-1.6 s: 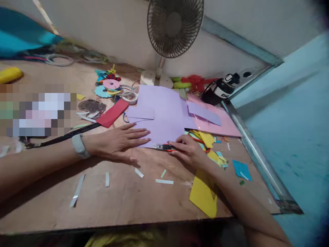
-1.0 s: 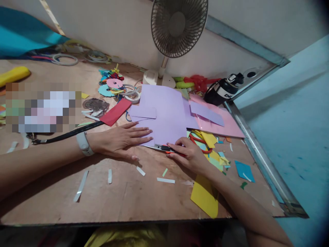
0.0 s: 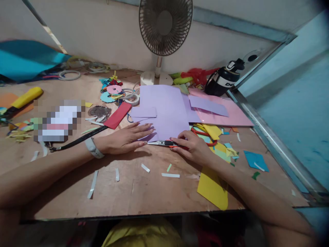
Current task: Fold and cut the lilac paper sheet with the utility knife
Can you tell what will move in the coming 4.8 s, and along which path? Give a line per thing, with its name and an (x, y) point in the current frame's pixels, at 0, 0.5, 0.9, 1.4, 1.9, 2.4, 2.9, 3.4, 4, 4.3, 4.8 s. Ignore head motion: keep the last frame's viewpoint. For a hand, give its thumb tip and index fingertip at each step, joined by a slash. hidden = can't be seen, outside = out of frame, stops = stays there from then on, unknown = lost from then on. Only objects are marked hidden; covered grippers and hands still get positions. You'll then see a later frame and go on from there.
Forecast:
orange utility knife: (169, 143) (171, 144) (167, 143) (163, 144) (158, 145) (155, 147) (151, 163) stops
small lilac paper rectangle: hidden hidden hidden hidden hidden hidden hidden (146, 138) (146, 127) (144, 114) (143, 113)
left hand: (144, 145)/(155, 133) (133, 137)/(147, 134) (134, 140)/(147, 135) (134, 139)/(147, 135) (134, 139)/(147, 135) (134, 139)/(147, 135) (134, 139)/(147, 136) (137, 143)/(147, 132) (139, 124)/(143, 120) (139, 113)/(140, 106) (142, 121)/(140, 109)
right hand: (173, 147)/(169, 140) (173, 147)/(171, 140) (168, 147)/(166, 139) (165, 149)/(162, 142) (161, 150)/(158, 143) (156, 151)/(155, 146) (155, 151)/(155, 146) (151, 144)/(156, 134) (154, 125)/(153, 122) (152, 115)/(151, 109) (145, 119)/(148, 108)

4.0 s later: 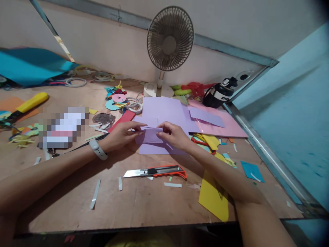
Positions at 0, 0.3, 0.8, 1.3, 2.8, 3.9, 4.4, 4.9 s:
small lilac paper rectangle: (145, 121) (145, 122) (146, 122) (146, 122) (144, 119) (151, 121) (158, 113) (143, 121)
small lilac paper rectangle: (150, 135) (147, 123) (146, 121) (145, 121) (144, 118) (151, 121) (158, 112) (143, 121)
left hand: (144, 132)/(147, 129) (143, 122)/(144, 115) (145, 130)/(143, 117) (142, 126)/(141, 118) (140, 124)/(140, 109) (138, 123)/(140, 122) (132, 110)/(133, 106) (138, 119)/(136, 120)
right hand: (158, 134)/(156, 131) (154, 123)/(154, 118) (148, 128)/(151, 117) (150, 128)/(150, 116) (151, 122)/(153, 118) (159, 122)/(157, 120) (165, 117)/(164, 114) (149, 126)/(149, 120)

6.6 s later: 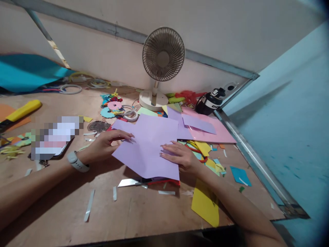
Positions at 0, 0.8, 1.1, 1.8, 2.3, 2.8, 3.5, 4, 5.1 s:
large lilac paper sheet: (150, 146) (135, 151) (134, 150) (133, 145) (130, 137) (130, 135) (136, 136) (146, 137) (136, 134)
left hand: (128, 143)/(131, 141) (114, 175)/(132, 174) (126, 176)/(137, 174) (129, 152)/(133, 141) (142, 185)/(150, 158) (142, 187)/(149, 156) (141, 187)/(149, 157) (140, 185)/(150, 156) (141, 190)/(150, 155)
right hand: (169, 159)/(160, 155) (171, 151)/(164, 143) (174, 182)/(161, 160) (160, 150)/(165, 155) (158, 148)/(159, 145) (158, 147)/(158, 145) (150, 187)/(148, 158) (152, 187)/(149, 156) (153, 189)/(148, 159)

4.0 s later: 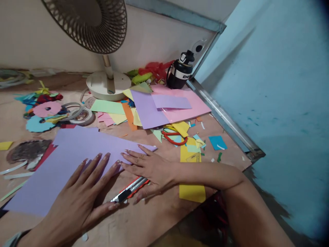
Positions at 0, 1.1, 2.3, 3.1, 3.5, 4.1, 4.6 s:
left hand: (119, 203)/(121, 166) (121, 208)/(120, 165) (121, 217)/(122, 167) (102, 237)/(113, 178) outside/(92, 193) outside/(63, 212) outside/(62, 214)
right hand: (133, 199)/(121, 165) (134, 202)/(121, 167) (133, 204)/(121, 168) (152, 191)/(139, 156) (155, 183)/(144, 154) (152, 188)/(141, 154) (145, 185)/(134, 161)

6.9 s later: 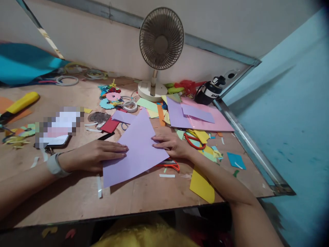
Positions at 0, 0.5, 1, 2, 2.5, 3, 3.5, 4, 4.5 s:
large lilac paper sheet: (137, 151) (138, 137) (138, 136) (138, 130) (138, 131) (138, 132) (138, 133) stops
left hand: (113, 163)/(129, 157) (108, 157)/(115, 156) (116, 142)/(108, 142) (132, 174)/(142, 143) (131, 165)/(140, 144) (125, 147)/(136, 145) (120, 151)/(136, 144) (113, 155)/(129, 150) (110, 155)/(128, 150)
right hand: (159, 149)/(152, 148) (158, 146)/(155, 148) (153, 136)/(161, 140) (153, 135)/(159, 138) stops

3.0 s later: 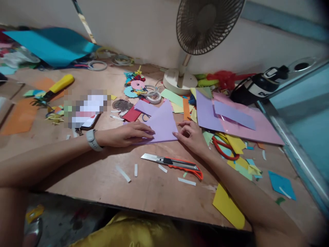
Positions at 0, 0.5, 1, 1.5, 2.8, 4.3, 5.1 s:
left hand: (145, 140)/(156, 140) (140, 143)/(156, 138) (132, 145)/(148, 143) (129, 145)/(147, 144) (132, 164)/(150, 143) (131, 169)/(149, 142) (151, 162)/(163, 138)

